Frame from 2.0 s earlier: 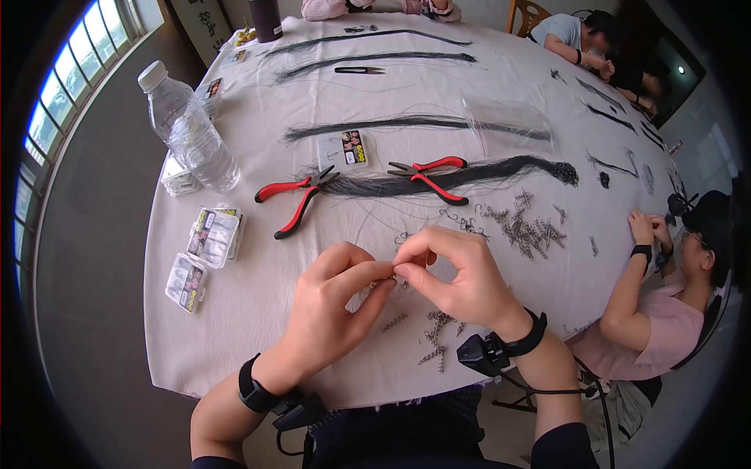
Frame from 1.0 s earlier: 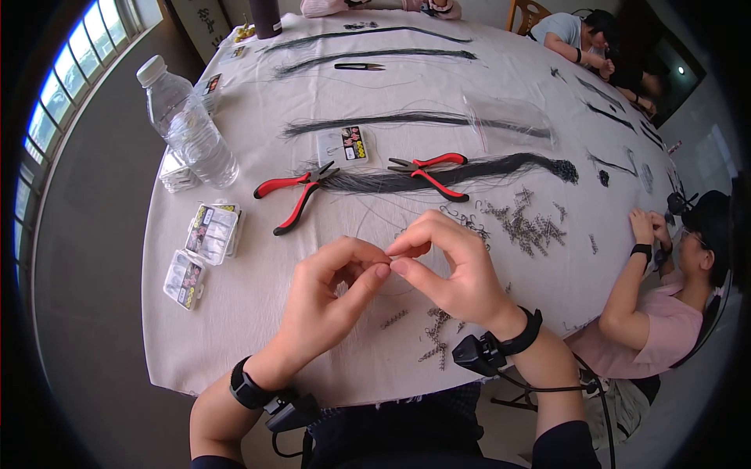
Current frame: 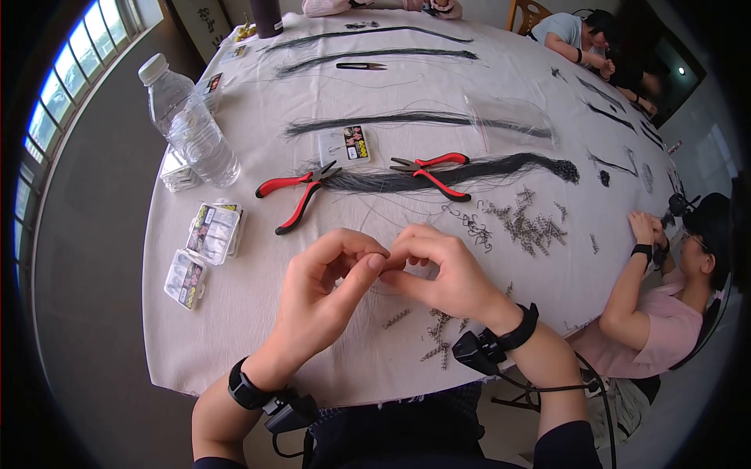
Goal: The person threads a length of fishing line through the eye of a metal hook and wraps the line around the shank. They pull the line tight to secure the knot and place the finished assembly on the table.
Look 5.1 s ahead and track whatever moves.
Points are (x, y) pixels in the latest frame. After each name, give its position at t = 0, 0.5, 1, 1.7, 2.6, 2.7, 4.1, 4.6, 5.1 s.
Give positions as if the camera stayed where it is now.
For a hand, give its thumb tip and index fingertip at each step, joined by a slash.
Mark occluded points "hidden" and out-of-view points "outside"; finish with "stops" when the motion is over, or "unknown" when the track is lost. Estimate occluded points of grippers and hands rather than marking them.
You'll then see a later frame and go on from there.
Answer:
metal hook and spring rig with fishing line: (383, 265) (384, 267) (396, 269) (396, 268) (393, 270) (393, 270) (393, 270) (389, 258) (401, 278)
left hand: (380, 261)/(381, 260) (378, 260)/(379, 258) (389, 277)/(386, 271) (389, 272)/(387, 270) (386, 279)/(380, 271) (386, 279)/(380, 271) (385, 274)/(382, 266) (380, 262)/(379, 258) (391, 277)/(390, 273)
right hand: (387, 282)/(386, 271) (391, 284)/(392, 273) (406, 269)/(404, 259) (408, 273)/(406, 262) (400, 276)/(403, 266) (400, 276)/(402, 265) (405, 272)/(411, 267) (402, 271)/(404, 263) (407, 280)/(407, 274)

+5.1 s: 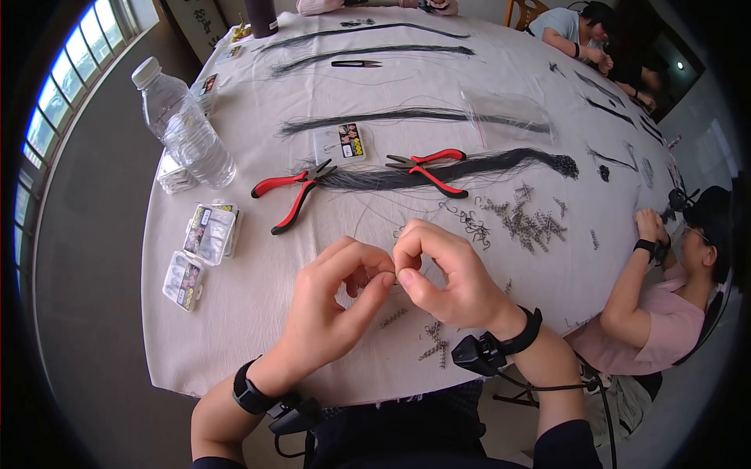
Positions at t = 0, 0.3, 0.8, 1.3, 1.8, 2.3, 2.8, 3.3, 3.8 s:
metal hook and spring rig with fishing line: (395, 277) (379, 262) (377, 263) (378, 262) (380, 264) (381, 265) (388, 263) stops
left hand: (386, 276)/(385, 271) (370, 263)/(371, 260) (366, 261)/(368, 259) (368, 260)/(368, 260) (368, 265)/(368, 261) (372, 266)/(370, 264) (369, 259)/(364, 261) (379, 271)/(373, 267) (378, 269)/(373, 263)
right hand: (402, 278)/(402, 273) (403, 267)/(395, 258) (387, 274)/(374, 271) (388, 273)/(378, 269) (390, 271)/(370, 270) (389, 276)/(379, 274) (397, 269)/(398, 265) (399, 268)/(405, 267) (400, 266)/(406, 264)

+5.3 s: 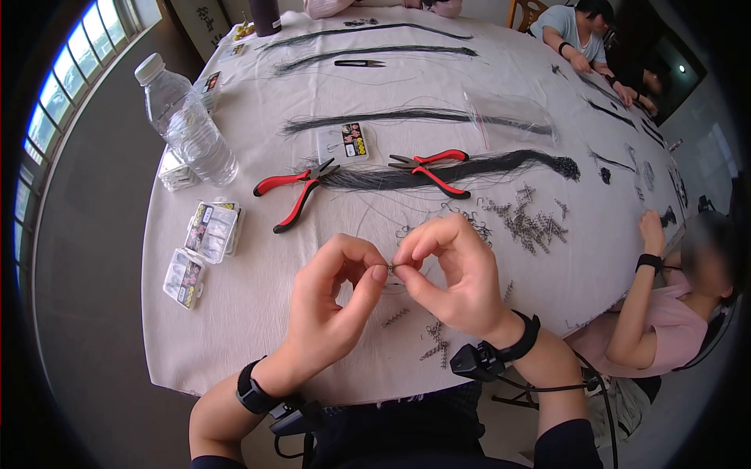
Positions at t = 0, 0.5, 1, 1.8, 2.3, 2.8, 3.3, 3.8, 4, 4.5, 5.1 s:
right hand: (401, 274)/(414, 255) (405, 264)/(417, 254) (403, 269)/(420, 254) (400, 274)/(424, 251) (399, 269)/(396, 245) (396, 273)/(392, 260) (404, 266)/(407, 261) (400, 283)/(406, 279) (404, 278)/(409, 276) (412, 266)/(415, 261) (403, 280)/(409, 276)

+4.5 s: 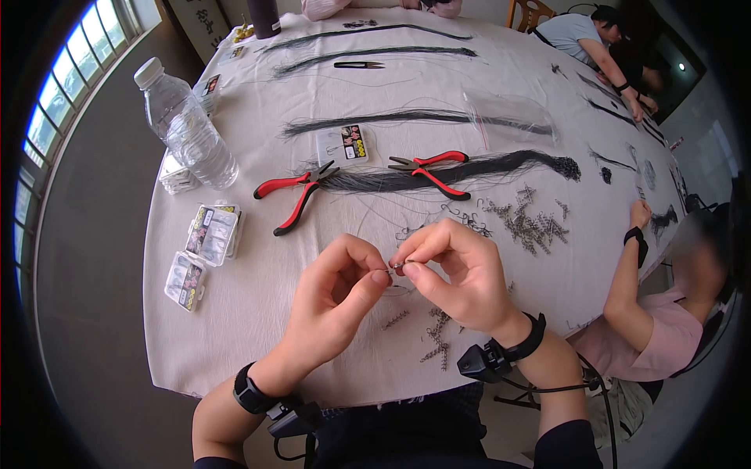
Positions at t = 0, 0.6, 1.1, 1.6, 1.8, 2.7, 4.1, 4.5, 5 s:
left hand: (385, 276)/(381, 273) (383, 274)/(377, 270) (388, 280)/(383, 274) (384, 278)/(383, 268) (385, 278)/(386, 268) (389, 281)/(383, 274) (386, 280)/(395, 261) (382, 273)/(388, 258) (387, 283)/(393, 274)
right hand: (412, 268)/(414, 263) (403, 283)/(409, 278) (410, 275)/(414, 271) (399, 280)/(409, 273) (399, 282)/(411, 273) (405, 269)/(422, 257) (412, 269)/(405, 253) (418, 251)/(415, 244) (413, 260)/(405, 251)

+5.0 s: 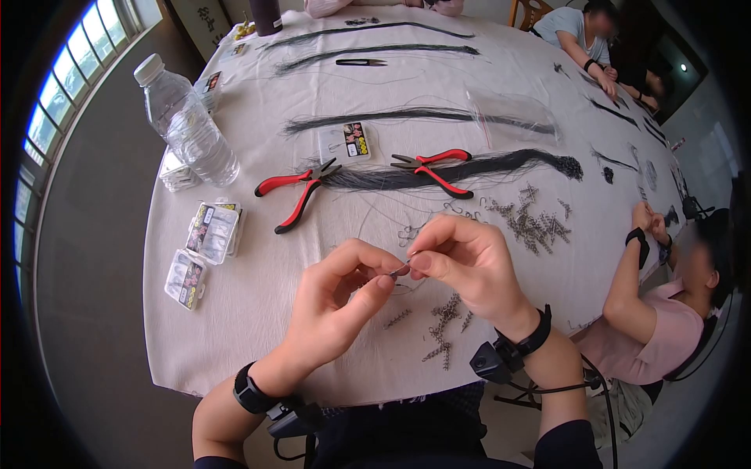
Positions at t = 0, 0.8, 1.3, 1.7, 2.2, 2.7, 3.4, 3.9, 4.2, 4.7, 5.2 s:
metal hook and spring rig with fishing line: (399, 271) (391, 262) (386, 260) (375, 254) (383, 265) (375, 251) (382, 250) (391, 256) (398, 263) stops
left hand: (390, 282)/(395, 273) (371, 259)/(381, 261) (382, 259)/(387, 253) (373, 250)/(368, 241) (383, 267)/(373, 259) (365, 253)/(363, 242) (371, 258)/(374, 241) (384, 265)/(386, 251) (387, 271)/(386, 262) (386, 271)/(388, 261) (390, 275)/(391, 267)
right hand: (416, 258)/(408, 250) (420, 259)/(412, 252) (437, 235)/(427, 230) (405, 259)/(405, 236) (390, 279)/(401, 266) (402, 283)/(403, 273) (415, 259)/(400, 253) (408, 263)/(405, 240) (405, 275)/(417, 235) (404, 275)/(412, 233) (405, 273)/(398, 257)

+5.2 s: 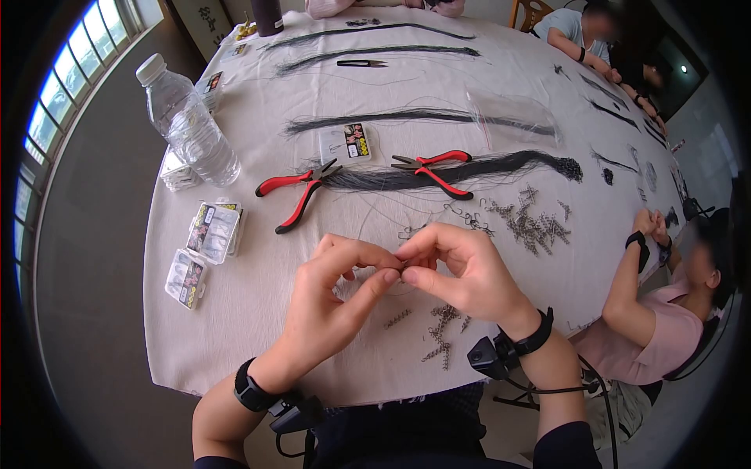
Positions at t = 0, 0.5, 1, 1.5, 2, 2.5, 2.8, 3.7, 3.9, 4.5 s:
metal hook and spring rig with fishing line: (401, 267) (402, 272) (396, 269) (401, 273) (401, 271) (401, 280) (400, 282) (396, 282) (396, 280) (395, 274)
left hand: (391, 275)/(392, 267) (391, 278)/(391, 269) (387, 277)/(385, 267) (394, 282)/(392, 273) (391, 278)/(391, 268) (394, 288)/(392, 279) (393, 292)/(388, 282) (387, 291)/(385, 281) (390, 288)/(386, 278) (388, 284)/(384, 276)
right hand: (406, 273)/(398, 257) (407, 267)/(406, 263) (408, 269)/(406, 260) (408, 275)/(415, 266) (410, 261)/(413, 254) (405, 270)/(407, 265) (405, 270)/(409, 263) (403, 276)/(403, 268) (406, 271)/(405, 266) (403, 280)/(410, 269)

